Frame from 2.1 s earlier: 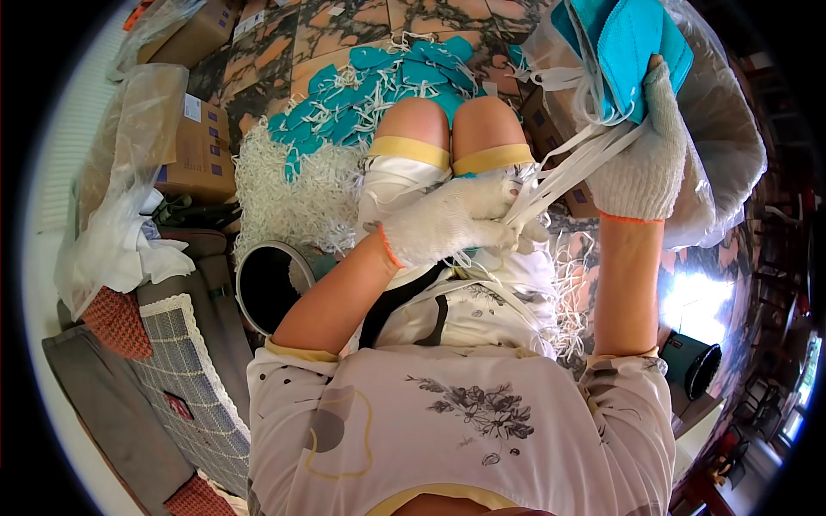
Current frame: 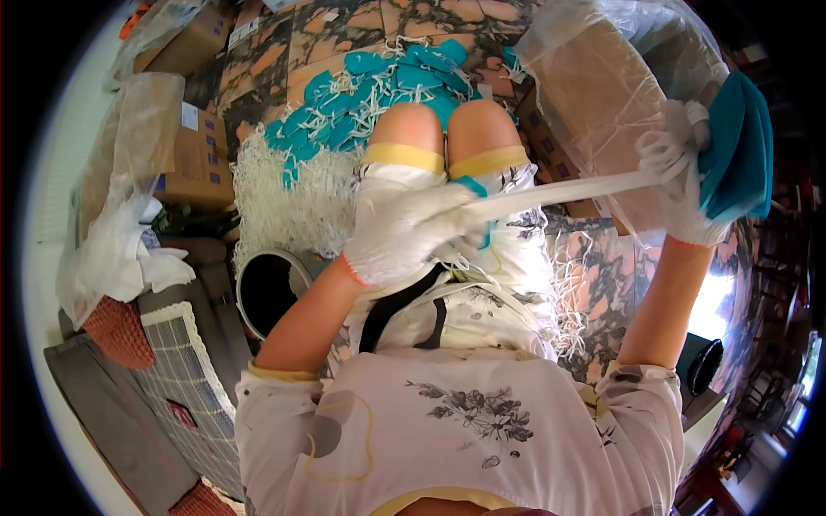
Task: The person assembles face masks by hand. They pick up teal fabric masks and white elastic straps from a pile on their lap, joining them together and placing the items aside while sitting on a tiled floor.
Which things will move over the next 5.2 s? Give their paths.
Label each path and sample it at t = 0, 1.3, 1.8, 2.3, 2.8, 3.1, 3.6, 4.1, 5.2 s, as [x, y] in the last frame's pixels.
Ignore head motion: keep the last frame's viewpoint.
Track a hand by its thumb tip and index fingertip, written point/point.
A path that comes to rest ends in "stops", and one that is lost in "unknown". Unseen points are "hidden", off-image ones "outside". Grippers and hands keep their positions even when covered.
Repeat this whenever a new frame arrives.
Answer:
stack of teal face masks: [736, 144] [653, 98] [629, 89] [664, 229] [516, 394] [546, 374] [597, 205] [462, 209] [441, 299]
left hand: [471, 212]/[483, 220] [509, 234]/[531, 217] [506, 234]/[505, 232] [438, 292]/[443, 290] [444, 358]/[449, 346] [390, 381]/[396, 376] [296, 299]/[295, 299] [397, 216]/[393, 183] [462, 297]/[453, 229]
right hand: [691, 152]/[677, 102] [609, 118]/[615, 82] [647, 97]/[620, 66] [663, 229]/[641, 176] [507, 371]/[511, 370] [543, 391]/[548, 374] [624, 205]/[612, 181] [465, 225]/[463, 193] [492, 262]/[472, 244]

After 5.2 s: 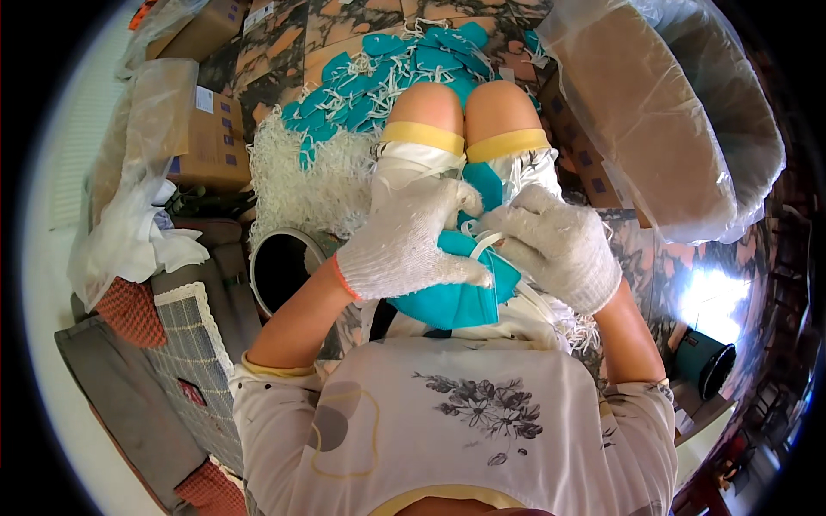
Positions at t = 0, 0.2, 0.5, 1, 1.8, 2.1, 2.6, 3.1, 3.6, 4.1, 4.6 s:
stack of teal face masks: [457, 284] [454, 286] [458, 352] [383, 321] [440, 337] [344, 274] [407, 253] [421, 280] [437, 273] [449, 350] [389, 311]
left hand: [478, 283]/[472, 213] [474, 282]/[465, 226] [460, 353]/[469, 318] [389, 311]/[381, 289] [449, 325]/[469, 281] [313, 250]/[317, 246] [360, 247]/[373, 241] [392, 267]/[418, 263] [432, 230]/[423, 210] [456, 315]/[451, 298] [384, 268]/[369, 262]
right hand: [511, 249]/[492, 229] [507, 263]/[501, 245] [537, 363]/[538, 365] [647, 301]/[641, 285] [534, 278]/[502, 271] [654, 272]/[657, 257] [579, 308]/[587, 283] [489, 242]/[483, 183] [457, 245]/[448, 212] [551, 320]/[524, 340] [618, 288]/[612, 291]

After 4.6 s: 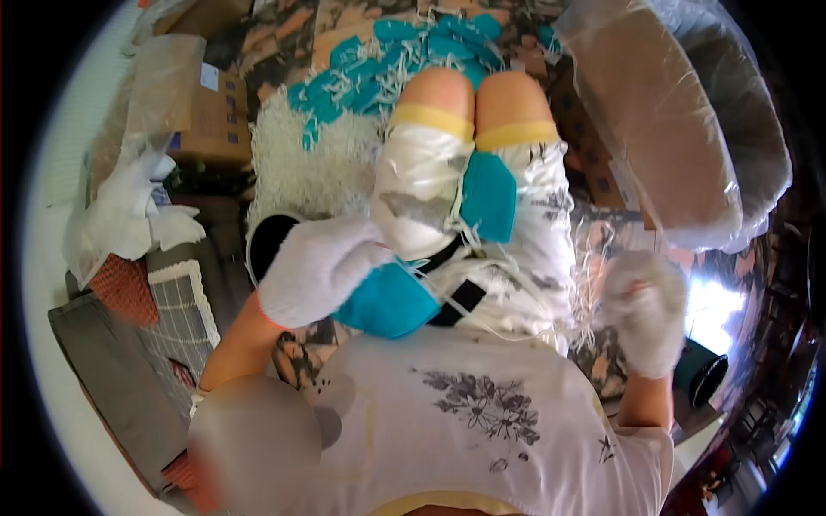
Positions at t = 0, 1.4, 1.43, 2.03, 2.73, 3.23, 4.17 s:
stack of teal face masks: [387, 301] [518, 252] [526, 254] [779, 137] hidden hidden hidden
stack of teal face masks: [488, 196] [488, 196] [488, 196] [481, 216] [366, 201] [337, 78] [269, 95]
left hand: [384, 256]/[368, 248] [509, 242]/[505, 214] [518, 244]/[515, 217] [461, 189]/[494, 180] [323, 201]/[327, 184] [308, 102]/[289, 79] [248, 132]/[248, 114]
right hand: [625, 289]/[617, 292] [604, 267]/[620, 246] [598, 269]/[616, 243] [760, 157]/[738, 138] [478, 237]/[466, 230] [597, 210]/[589, 170] [523, 181]/[528, 168]

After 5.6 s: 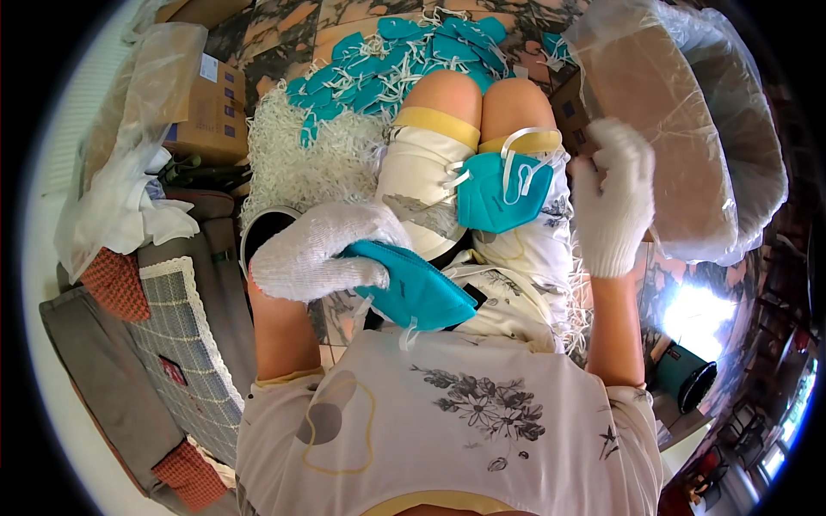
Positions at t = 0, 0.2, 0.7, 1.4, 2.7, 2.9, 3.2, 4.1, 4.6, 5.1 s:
stack of teal face masks: [413, 286] [410, 281] [465, 221] [482, 151] [507, 107] [585, 65] [636, 51] [657, 189] [480, 381] [653, 262]
left hand: [383, 285]/[404, 257] [377, 279]/[399, 250] [442, 220]/[452, 179] [483, 170]/[456, 81] [387, 63]/[442, 51] [441, 132]/[462, 154] [471, 181]/[481, 179] [434, 262]/[438, 274] [448, 311]/[482, 287] [296, 263]/[289, 271]
right hand: [579, 168]/[581, 142] [519, 223]/[507, 195] [532, 183]/[529, 163] [534, 138]/[525, 110] [496, 145]/[497, 143] [570, 99]/[560, 108] [620, 77]/[601, 79] [622, 203]/[611, 186] [486, 363]/[461, 343] [650, 263]/[631, 242]

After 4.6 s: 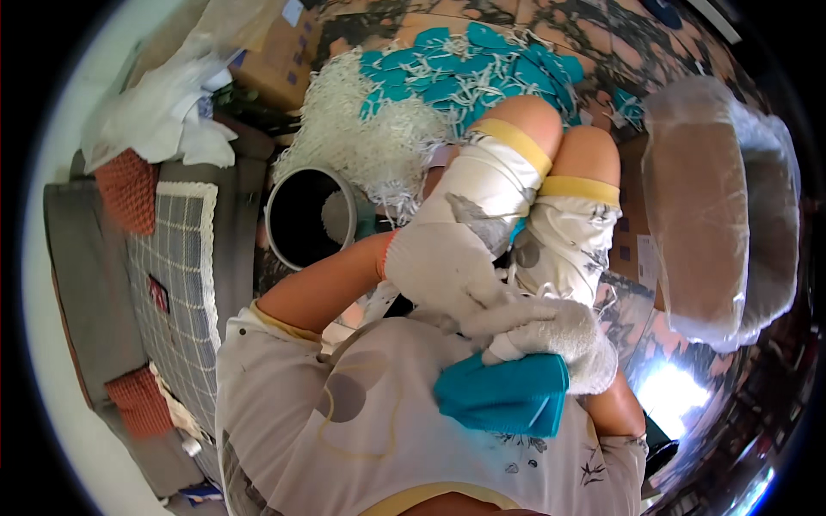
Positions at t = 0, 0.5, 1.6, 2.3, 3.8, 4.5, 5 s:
stack of teal face masks: [503, 392] [668, 324] [704, 178] [705, 197] [559, 403] [653, 259] [611, 239]
left hand: [476, 320]/[511, 306] [328, 229]/[318, 235] [559, 269]/[560, 278] [574, 245]/[580, 265] [420, 341]/[423, 335] [322, 236]/[322, 235] [537, 276]/[529, 260]
right hand: [510, 376]/[498, 352] [667, 325]/[654, 303] [705, 198]/[689, 163] [709, 215]/[698, 173] [542, 395]/[537, 373] [639, 256]/[632, 259] [596, 239]/[586, 234]

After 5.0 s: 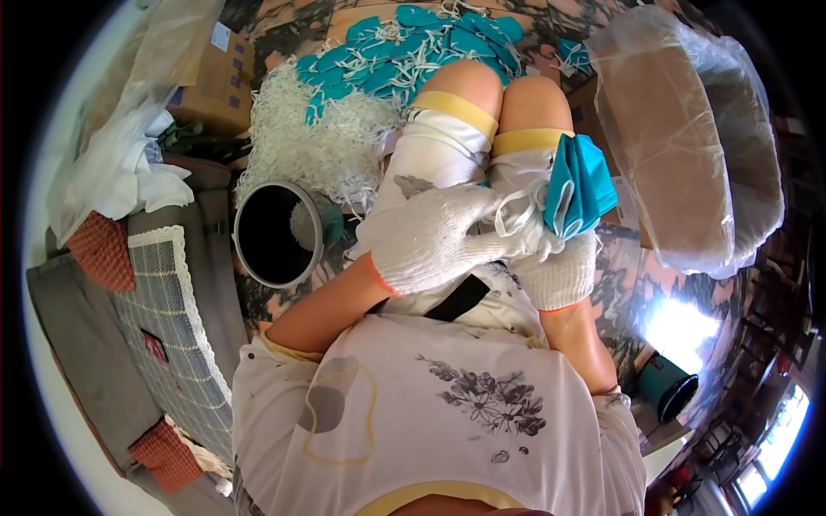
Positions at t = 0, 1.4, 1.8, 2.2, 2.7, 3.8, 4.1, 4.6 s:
stack of teal face masks: [578, 186] [462, 136] [471, 169] [468, 257] [453, 288] [449, 288] [470, 331] [412, 275]
left hand: [506, 240]/[495, 225] [460, 142]/[454, 124] [464, 169]/[465, 136] [488, 257]/[490, 181] [474, 287]/[470, 250] [449, 306]/[464, 240] [467, 342]/[477, 294] [394, 221]/[421, 200]
right hand: [564, 190]/[552, 187] [572, 190]/[565, 179] [504, 197]/[511, 155] [510, 223]/[491, 205] [521, 289]/[518, 292] [503, 281]/[483, 258] [568, 287]/[540, 308] [545, 238]/[542, 232]

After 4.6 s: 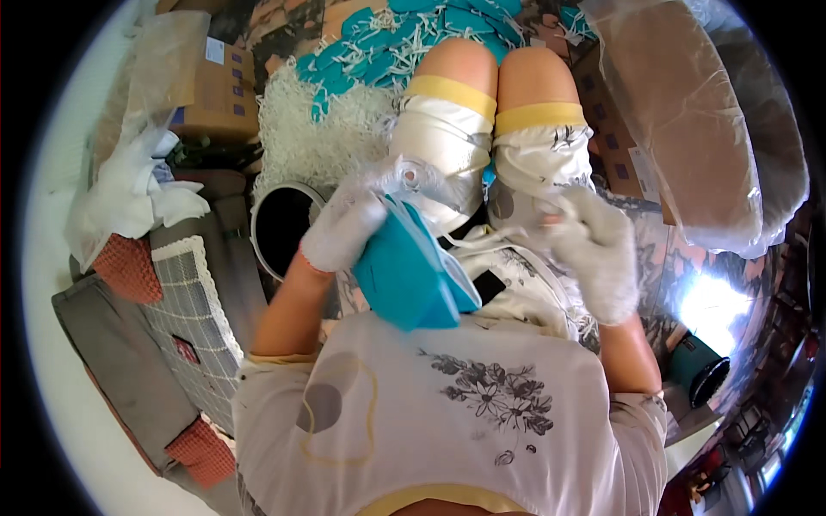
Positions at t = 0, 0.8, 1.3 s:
stack of teal face masks: [413, 268] [405, 216] [438, 237]
left hand: [385, 216]/[419, 190] [460, 218]/[458, 178] [469, 207]/[440, 154]
right hand: [551, 221]/[548, 215] [458, 224]/[455, 179] [475, 222]/[467, 187]

